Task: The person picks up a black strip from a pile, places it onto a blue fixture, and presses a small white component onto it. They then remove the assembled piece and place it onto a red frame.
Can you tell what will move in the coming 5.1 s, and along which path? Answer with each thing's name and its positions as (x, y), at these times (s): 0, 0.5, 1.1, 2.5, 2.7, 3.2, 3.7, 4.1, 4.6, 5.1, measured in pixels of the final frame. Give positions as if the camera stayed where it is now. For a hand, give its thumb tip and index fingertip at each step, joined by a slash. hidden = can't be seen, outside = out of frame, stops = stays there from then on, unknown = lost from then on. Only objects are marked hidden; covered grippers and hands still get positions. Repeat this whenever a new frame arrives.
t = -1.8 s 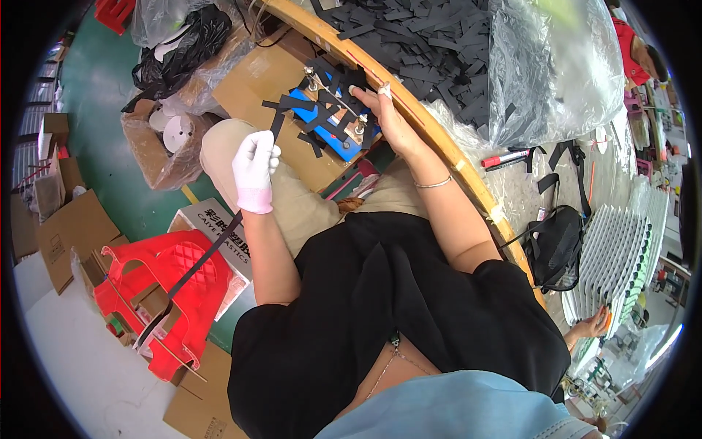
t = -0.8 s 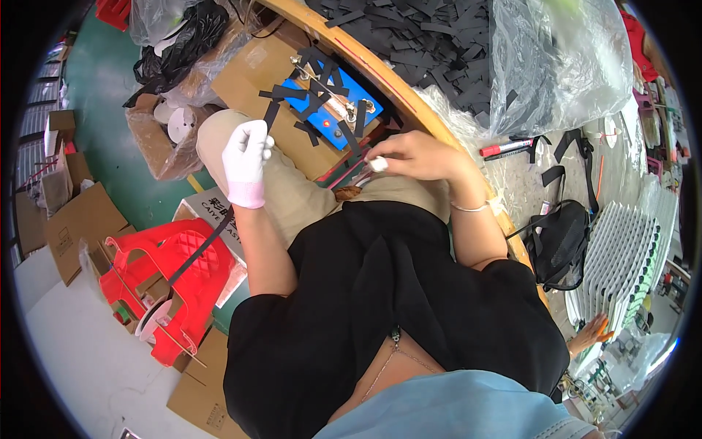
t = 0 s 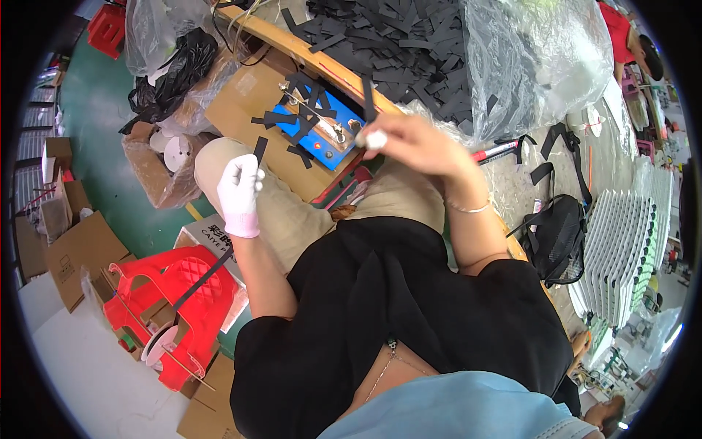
long black webbing strap: (216, 267) (215, 269) (221, 275) (223, 273) (219, 278) (221, 235) (220, 234) (223, 234) (222, 238) (220, 245)
left hand: (250, 161)/(254, 160) (255, 154)/(257, 152) (256, 151)/(260, 155) (271, 157)/(273, 156) (264, 156)/(266, 154) (312, 109)/(312, 113) (312, 107)/(312, 110) (318, 110)/(318, 115) (310, 127)/(309, 131) (298, 130)/(299, 137)
right hand: (373, 142)/(366, 141) (436, 40)/(440, 44) (444, 39)/(456, 36) (405, 37)/(423, 24) (431, 38)/(441, 31) (350, 93)/(347, 93) (356, 81)/(357, 85) (346, 91)/(345, 94) (356, 88)/(359, 89) (358, 85)/(363, 82)

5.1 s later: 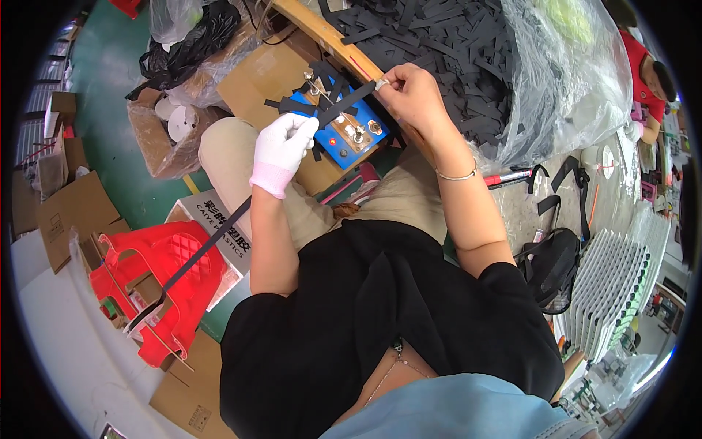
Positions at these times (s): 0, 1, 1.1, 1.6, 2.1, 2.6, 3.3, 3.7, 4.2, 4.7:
left hand: (315, 123)/(315, 131) (318, 118)/(318, 124) (314, 119)/(314, 127) (307, 116)/(307, 120) (330, 103)/(328, 109) (332, 105)/(333, 109) (333, 107)/(332, 110) (322, 119)/(321, 125) (317, 118)/(317, 127) (332, 104)/(331, 113)
right hand: (384, 86)/(390, 84) (381, 84)/(387, 84) (382, 84)/(389, 84) (379, 87)/(385, 78) (369, 90)/(375, 87) (369, 103)/(362, 83) (367, 93)/(366, 92) (380, 84)/(386, 83) (378, 84)/(385, 81) (363, 94)/(363, 91)

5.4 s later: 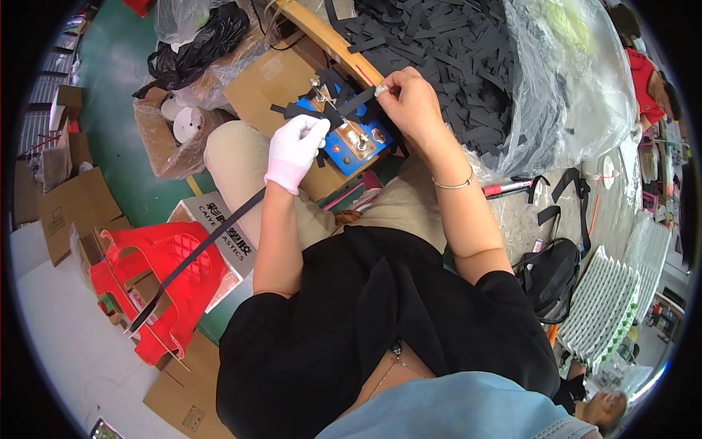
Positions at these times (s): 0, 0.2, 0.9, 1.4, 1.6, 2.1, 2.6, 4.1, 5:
right hand: (383, 90)/(389, 89) (382, 92)/(389, 87) (376, 97)/(378, 83) (385, 91)/(390, 90) (385, 90)/(390, 88) (381, 91)/(392, 81) (375, 97)/(377, 93) (385, 91)/(388, 88) (367, 101)/(370, 93)

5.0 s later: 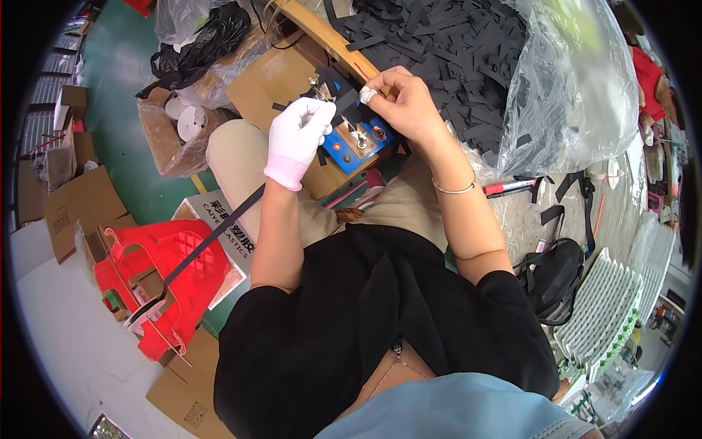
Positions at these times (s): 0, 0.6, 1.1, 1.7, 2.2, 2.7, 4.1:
right hand: (365, 99)/(368, 92) (381, 88)/(386, 86) (380, 89)/(388, 85) (368, 101)/(370, 96) (383, 89)/(386, 87) (364, 100)/(366, 94) (365, 101)/(366, 96)

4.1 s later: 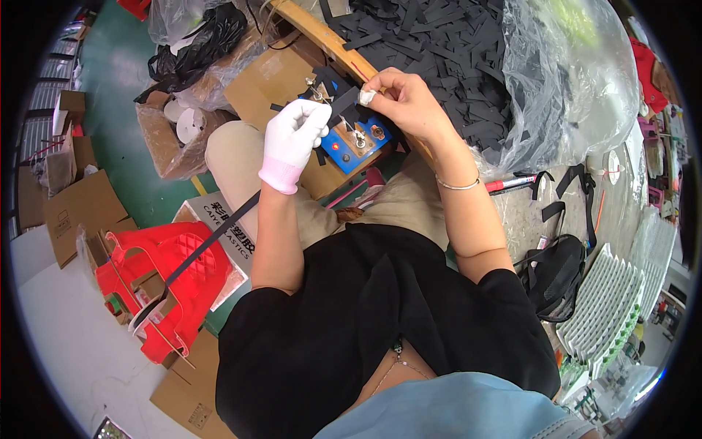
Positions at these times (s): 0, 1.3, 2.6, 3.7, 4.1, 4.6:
long black webbing strap: (222, 229) (221, 229) (217, 242) (216, 264) (216, 260) (216, 268)
short black webbing strip: hidden hidden hidden hidden (412, 85) (382, 102)
left hand: (326, 110)/(327, 115) (323, 119)/(323, 125) (304, 118)/(309, 122) (280, 131)/(289, 128) (264, 138)/(273, 133) (256, 149)/(261, 146)
right hand: (365, 99)/(366, 94) (374, 94)/(376, 90) (376, 97)/(365, 75) (448, 62)/(464, 33) (410, 102)/(395, 96) (371, 115)/(356, 113)

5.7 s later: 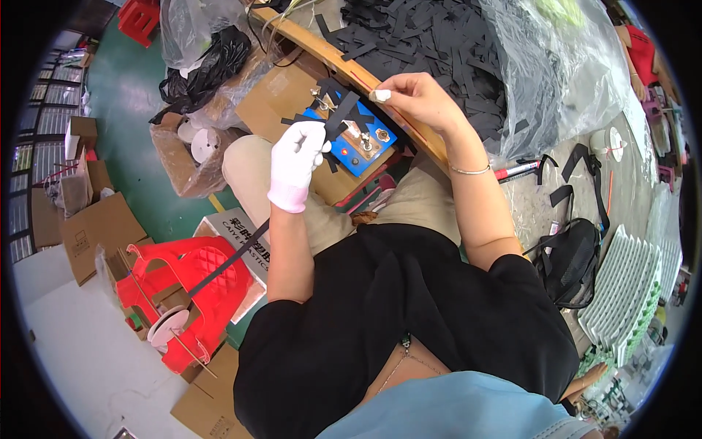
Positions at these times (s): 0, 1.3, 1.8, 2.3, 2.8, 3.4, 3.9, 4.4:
long black webbing strap: (240, 252) (244, 242) (245, 235) (243, 238) (237, 239) (243, 244) (242, 246) (242, 238)
left hand: (318, 132)/(323, 131) (326, 134)/(327, 138) (333, 124)/(335, 126) (322, 136)/(322, 142) (315, 132)/(316, 136) (324, 134)/(325, 139) (317, 134)/(319, 138) (332, 121)/(334, 124)
right hand: (379, 93)/(376, 96) (381, 98)/(385, 96) (363, 107)/(364, 105) (381, 94)/(385, 95) (372, 97)/(378, 93) (378, 95)/(383, 93) (374, 96)/(380, 89) (366, 102)/(368, 100)

